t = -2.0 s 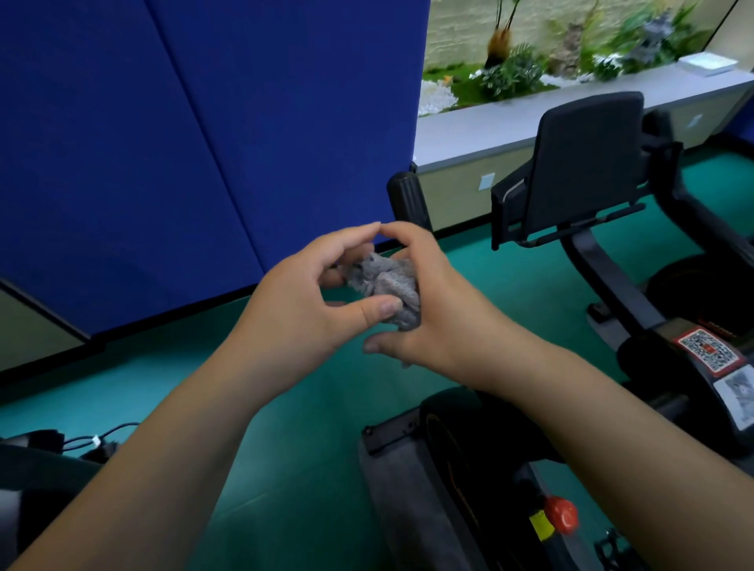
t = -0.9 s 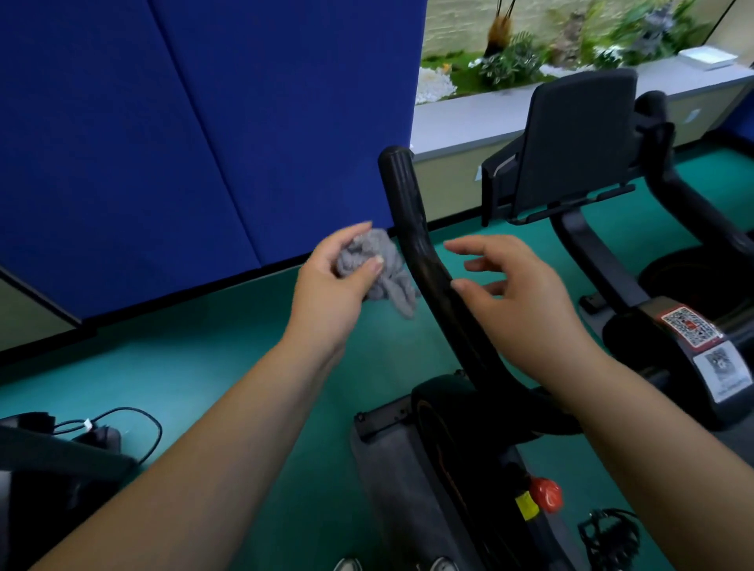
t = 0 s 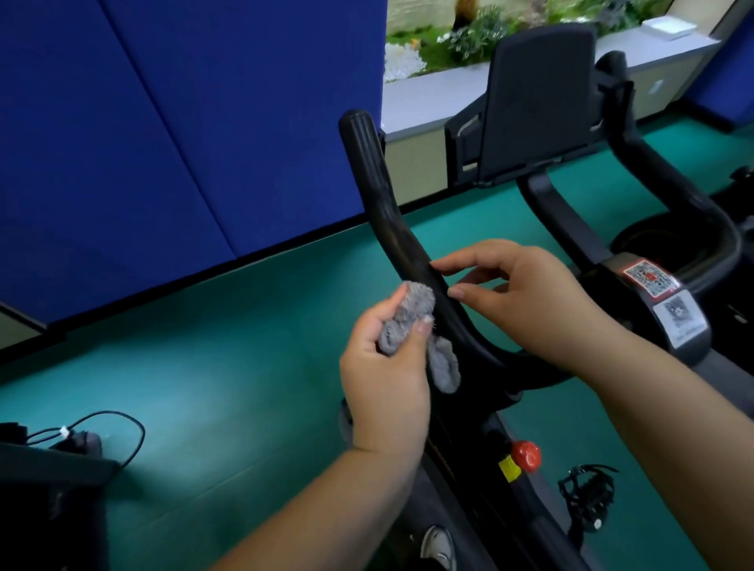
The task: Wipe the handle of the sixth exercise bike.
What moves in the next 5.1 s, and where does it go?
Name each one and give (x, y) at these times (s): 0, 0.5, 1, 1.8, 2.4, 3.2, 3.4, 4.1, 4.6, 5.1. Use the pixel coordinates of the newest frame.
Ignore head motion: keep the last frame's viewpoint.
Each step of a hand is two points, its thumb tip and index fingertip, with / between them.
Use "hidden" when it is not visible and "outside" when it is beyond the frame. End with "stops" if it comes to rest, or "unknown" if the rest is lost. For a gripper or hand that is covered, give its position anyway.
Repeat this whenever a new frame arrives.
gray cloth: (413, 327) (423, 347) (463, 391) (546, 430) (578, 414) (580, 414) (617, 390) (526, 361) (633, 343) (647, 334)
left hand: (426, 315)/(411, 282) (428, 333)/(417, 305) (461, 374)/(452, 355) (549, 414)/(534, 386) (573, 387)/(564, 377) (576, 389)/(563, 381) (610, 367)/(596, 358) (528, 365)/(532, 315) (626, 353)/(625, 319) (644, 343)/(640, 313)
right hand: (448, 289)/(430, 266) (462, 312)/(446, 300) (518, 325)/(505, 322) (576, 324)/(572, 323) (586, 326)/(576, 325) (594, 323)/(588, 325) (594, 321)/(588, 323) (600, 321)/(587, 321) (615, 272)/(597, 269) (621, 271)/(606, 263)

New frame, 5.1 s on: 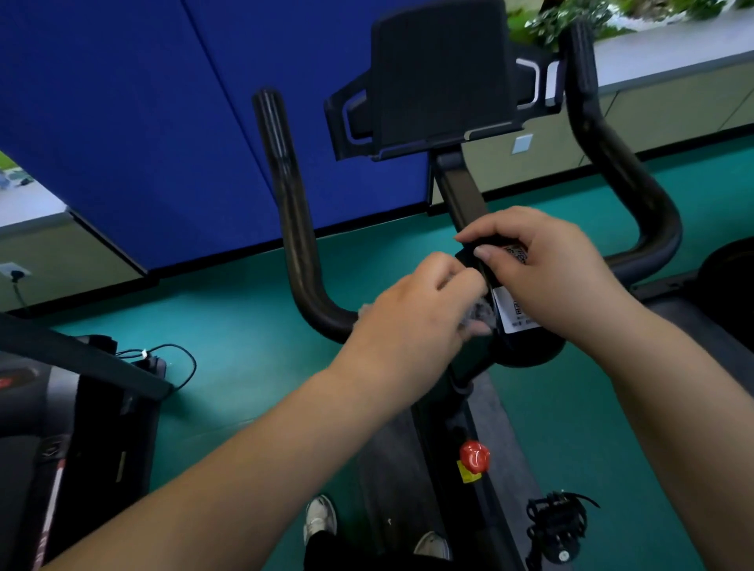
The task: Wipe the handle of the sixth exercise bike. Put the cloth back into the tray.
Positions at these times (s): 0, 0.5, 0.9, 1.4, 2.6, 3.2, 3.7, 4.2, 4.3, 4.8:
gray cloth: (478, 313) (343, 294) (323, 280) (294, 211) (282, 184) (195, 260) (133, 307) (124, 270) (136, 257) (193, 192)
left hand: (475, 322)/(473, 291) (336, 290)/(348, 283) (332, 297)/(337, 298) (295, 231)/(304, 225) (280, 201)/(290, 193) (220, 262)/(214, 243) (134, 301)/(138, 300) (108, 276)/(117, 267) (119, 261)/(130, 254) (181, 194)/(187, 190)
right hand: (479, 250)/(455, 238) (443, 263)/(422, 253) (409, 284)/(401, 276) (401, 274)/(391, 267) (362, 257)/(349, 250) (220, 254)/(205, 241) (197, 319)/(195, 296) (181, 262)/(191, 239) (188, 253)/(198, 232) (234, 191)/(257, 182)

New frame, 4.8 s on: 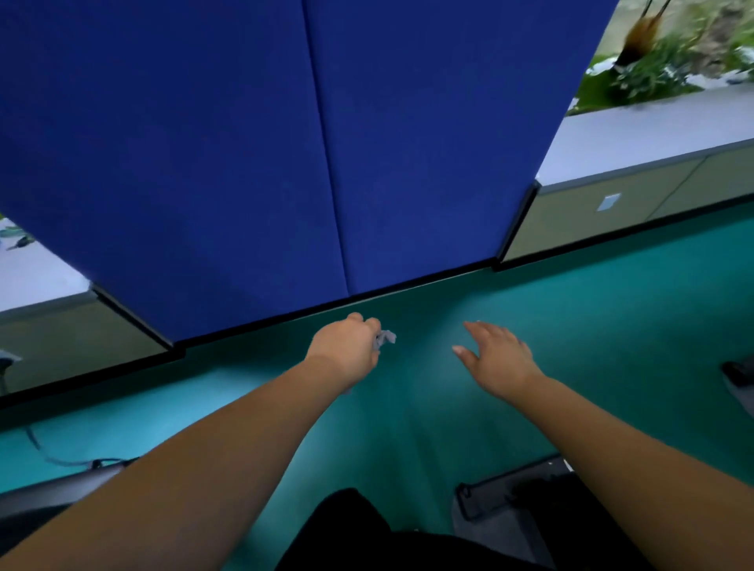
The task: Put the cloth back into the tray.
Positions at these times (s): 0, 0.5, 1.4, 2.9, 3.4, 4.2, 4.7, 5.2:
gray cloth: (384, 339) (434, 231) (618, 171) outside outside outside outside outside
left hand: (372, 346)/(370, 333) (424, 230)/(423, 224) (605, 167)/(610, 166) outside outside outside outside outside
right hand: (455, 343)/(467, 318) (501, 243)/(520, 236) (683, 199)/(700, 197) outside outside outside outside outside

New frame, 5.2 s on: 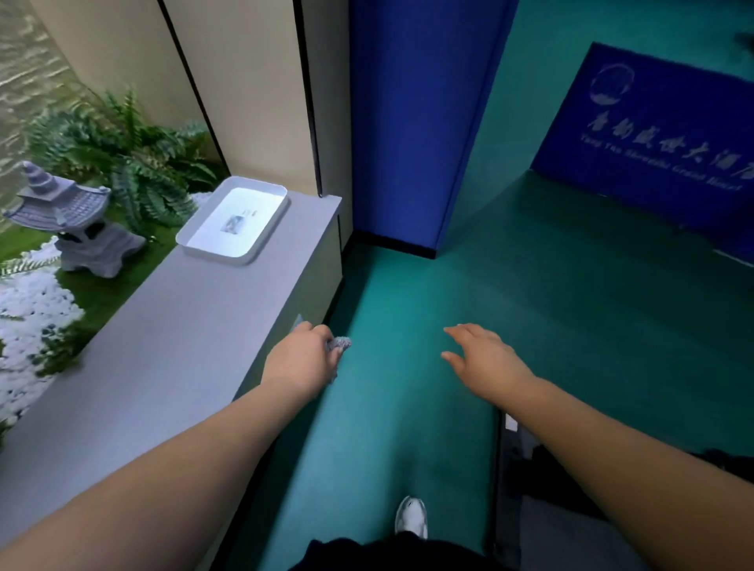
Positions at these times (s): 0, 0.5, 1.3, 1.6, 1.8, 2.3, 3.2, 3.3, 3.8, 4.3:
gray cloth: (337, 345) (309, 235) (244, 177) (239, 174) (229, 166) (221, 176) (231, 209) (232, 207) (231, 211) (229, 203)
left hand: (339, 341)/(327, 341) (309, 233)/(301, 238) (248, 179)/(244, 182) (248, 180)/(232, 173) (238, 171)/(212, 163) (221, 180)/(192, 182) (217, 235)/(208, 232) (221, 231)/(215, 226) (219, 226)/(205, 229) (218, 227)/(204, 224)
right hand: (445, 351)/(448, 326) (388, 222)/(388, 203) (288, 151)/(276, 142) (265, 148)/(246, 140) (241, 151)/(218, 143) (221, 173)/(224, 168) (246, 192)/(237, 188) (246, 188)/(235, 185) (248, 185)/(238, 189) (257, 189)/(242, 184)

